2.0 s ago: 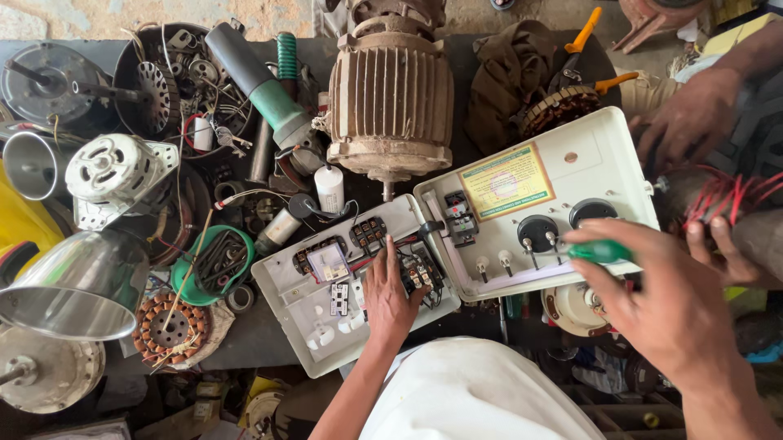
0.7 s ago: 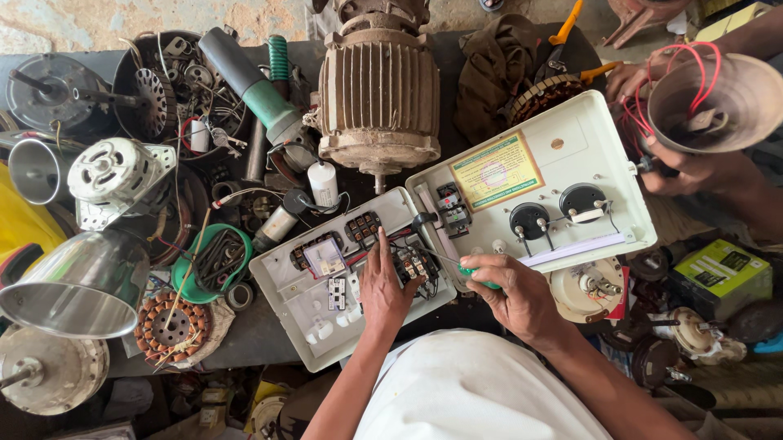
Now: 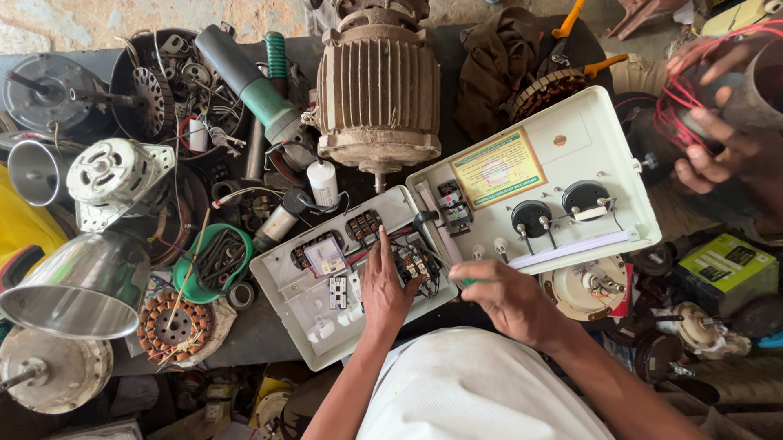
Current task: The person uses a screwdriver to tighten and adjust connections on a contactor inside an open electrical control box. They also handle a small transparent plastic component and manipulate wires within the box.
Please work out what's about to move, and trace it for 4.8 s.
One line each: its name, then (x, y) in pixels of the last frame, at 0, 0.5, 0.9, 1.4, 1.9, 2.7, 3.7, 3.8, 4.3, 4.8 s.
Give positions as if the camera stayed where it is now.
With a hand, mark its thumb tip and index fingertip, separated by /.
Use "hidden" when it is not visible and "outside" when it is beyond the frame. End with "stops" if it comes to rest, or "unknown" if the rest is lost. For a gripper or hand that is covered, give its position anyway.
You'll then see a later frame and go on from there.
green-handled screwdriver: (455, 277) (458, 255) (452, 253) (449, 253) (440, 251) (444, 253) (440, 254) (444, 243) (443, 255) (448, 261)
left hand: (421, 280)/(378, 228) (422, 278)/(378, 227) (424, 276)/(377, 226) (426, 276)/(380, 226) (380, 306)/(345, 267) (320, 323)/(287, 288) (320, 313)/(297, 277) stops
right hand: (470, 292)/(469, 290) (460, 267)/(470, 258) (447, 262)/(452, 236) (447, 257)/(452, 231) (438, 251)/(442, 218) (438, 247)/(455, 220) (440, 255)/(444, 227) (440, 247)/(451, 221) (444, 264)/(446, 238) (445, 267)/(444, 246)

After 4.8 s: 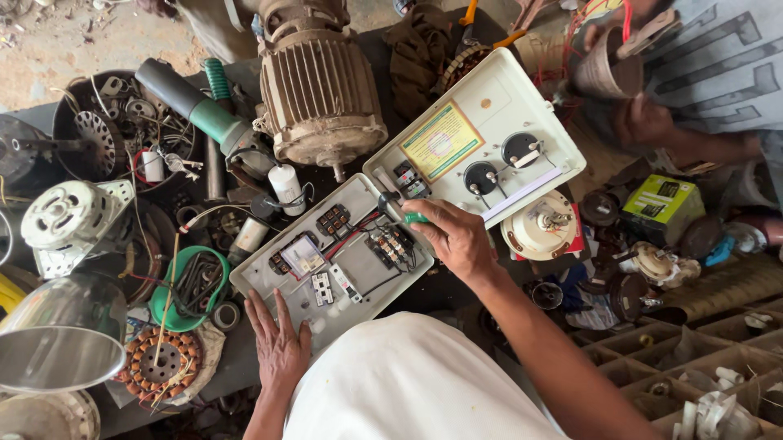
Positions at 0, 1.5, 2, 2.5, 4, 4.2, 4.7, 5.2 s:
green-handled screwdriver: (410, 220) (404, 219) (393, 224) (397, 254) (382, 254) (384, 253) (369, 252) (364, 245)
right hand: (408, 228)/(403, 205) (421, 213)/(411, 215) (412, 216)/(411, 216) (418, 252)/(412, 245) (398, 263)/(406, 261) (401, 260)/(409, 258) (384, 254)/(393, 254) (379, 248)/(387, 247)

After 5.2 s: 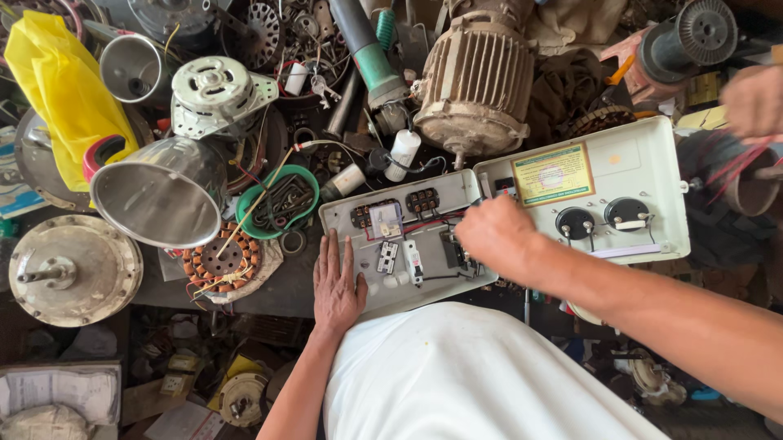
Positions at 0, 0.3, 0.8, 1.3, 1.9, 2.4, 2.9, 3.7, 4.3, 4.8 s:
green-handled screwdriver: (462, 230) (462, 230) (476, 237) (518, 235) (572, 333) (539, 288) (512, 270) hidden hidden hidden
left hand: (357, 275)/(346, 237) (357, 276)/(345, 238) (358, 281)/(346, 242) (359, 271)/(345, 233) (444, 255)/(450, 206) (439, 285)/(462, 243) (429, 289)/(454, 265) (451, 316)/(460, 299) (450, 325)/(458, 307) (461, 321)/(463, 308)
right hand: (477, 239)/(483, 241) (474, 243)/(481, 240) (495, 240)/(481, 248) (543, 258)/(543, 258) (554, 356)/(558, 342) (531, 296)/(549, 280) (489, 276)/(500, 269) (505, 270)/(508, 262) (475, 265)/(480, 257) (476, 270)/(480, 265)

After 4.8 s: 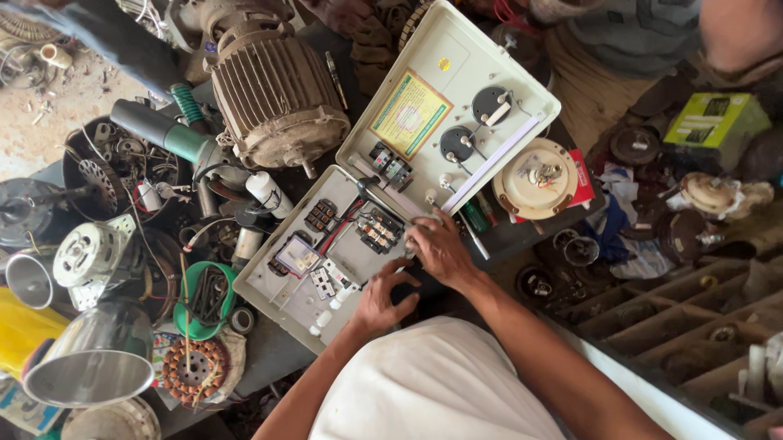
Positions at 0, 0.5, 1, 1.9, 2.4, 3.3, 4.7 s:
left hand: (415, 300)/(415, 285) (412, 294)/(421, 286) (413, 297)/(421, 289) (413, 298)/(419, 288) (411, 294)/(416, 278) (409, 300)/(414, 280) (395, 298)/(406, 276)

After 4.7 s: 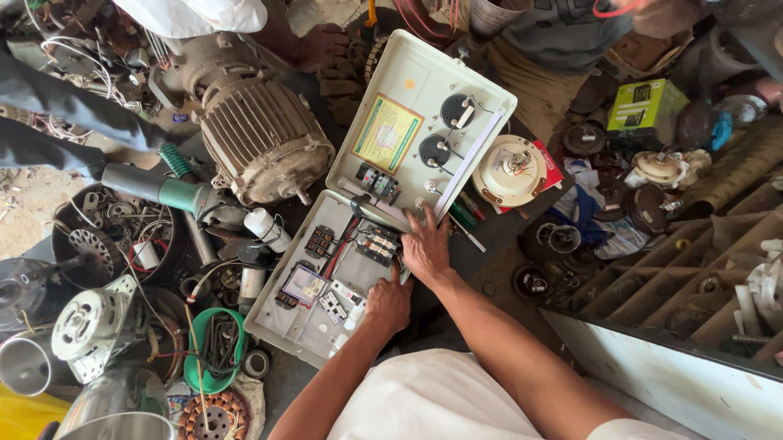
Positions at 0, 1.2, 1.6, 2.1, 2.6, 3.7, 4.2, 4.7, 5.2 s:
green-handled screwdriver: hidden hidden hidden hidden hidden (440, 234) (440, 234) (442, 225) (509, 217)
left hand: (400, 306)/(407, 283) (399, 312)/(407, 279) (398, 313)/(405, 278) (392, 318)/(401, 279) (394, 311)/(400, 284) (391, 313)/(400, 289) (399, 306)/(400, 297) (419, 314)/(409, 297) (435, 308)/(422, 301)
right hand: (406, 241)/(409, 245) (407, 239)/(408, 242) (407, 242)/(410, 248) (401, 242)/(400, 244) (402, 243)/(404, 250) (455, 249)/(453, 237) (464, 236)/(472, 218) (462, 244)/(443, 235) (548, 238)/(528, 236)

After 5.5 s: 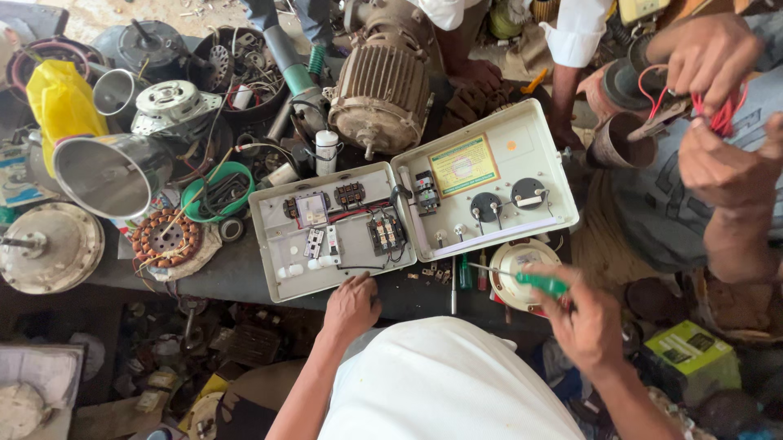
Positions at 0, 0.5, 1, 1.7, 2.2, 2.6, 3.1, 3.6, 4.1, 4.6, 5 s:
green-handled screwdriver: (521, 277) (412, 231) (418, 233) (417, 228) (414, 226) (413, 227) (410, 230) (407, 233) (398, 237) (416, 246) (411, 251)
left hand: (374, 301)/(371, 292) (407, 243)/(407, 237) (403, 238)/(406, 239) (405, 236)/(405, 234) (405, 236)/(404, 237) (406, 237)/(403, 238) (403, 237)/(402, 240) (374, 241)/(378, 225) (356, 292)/(358, 280) (369, 291)/(363, 271) (368, 288)/(365, 274)
right hand: (531, 287)/(533, 264) (411, 241)/(407, 215) (426, 239)/(416, 219) (423, 235)/(414, 216) (420, 232)/(410, 212) (419, 231)/(409, 211) (410, 234)/(405, 215) (410, 237)/(396, 215) (399, 241)/(390, 222) (426, 238)/(439, 238) (425, 252)/(432, 249)

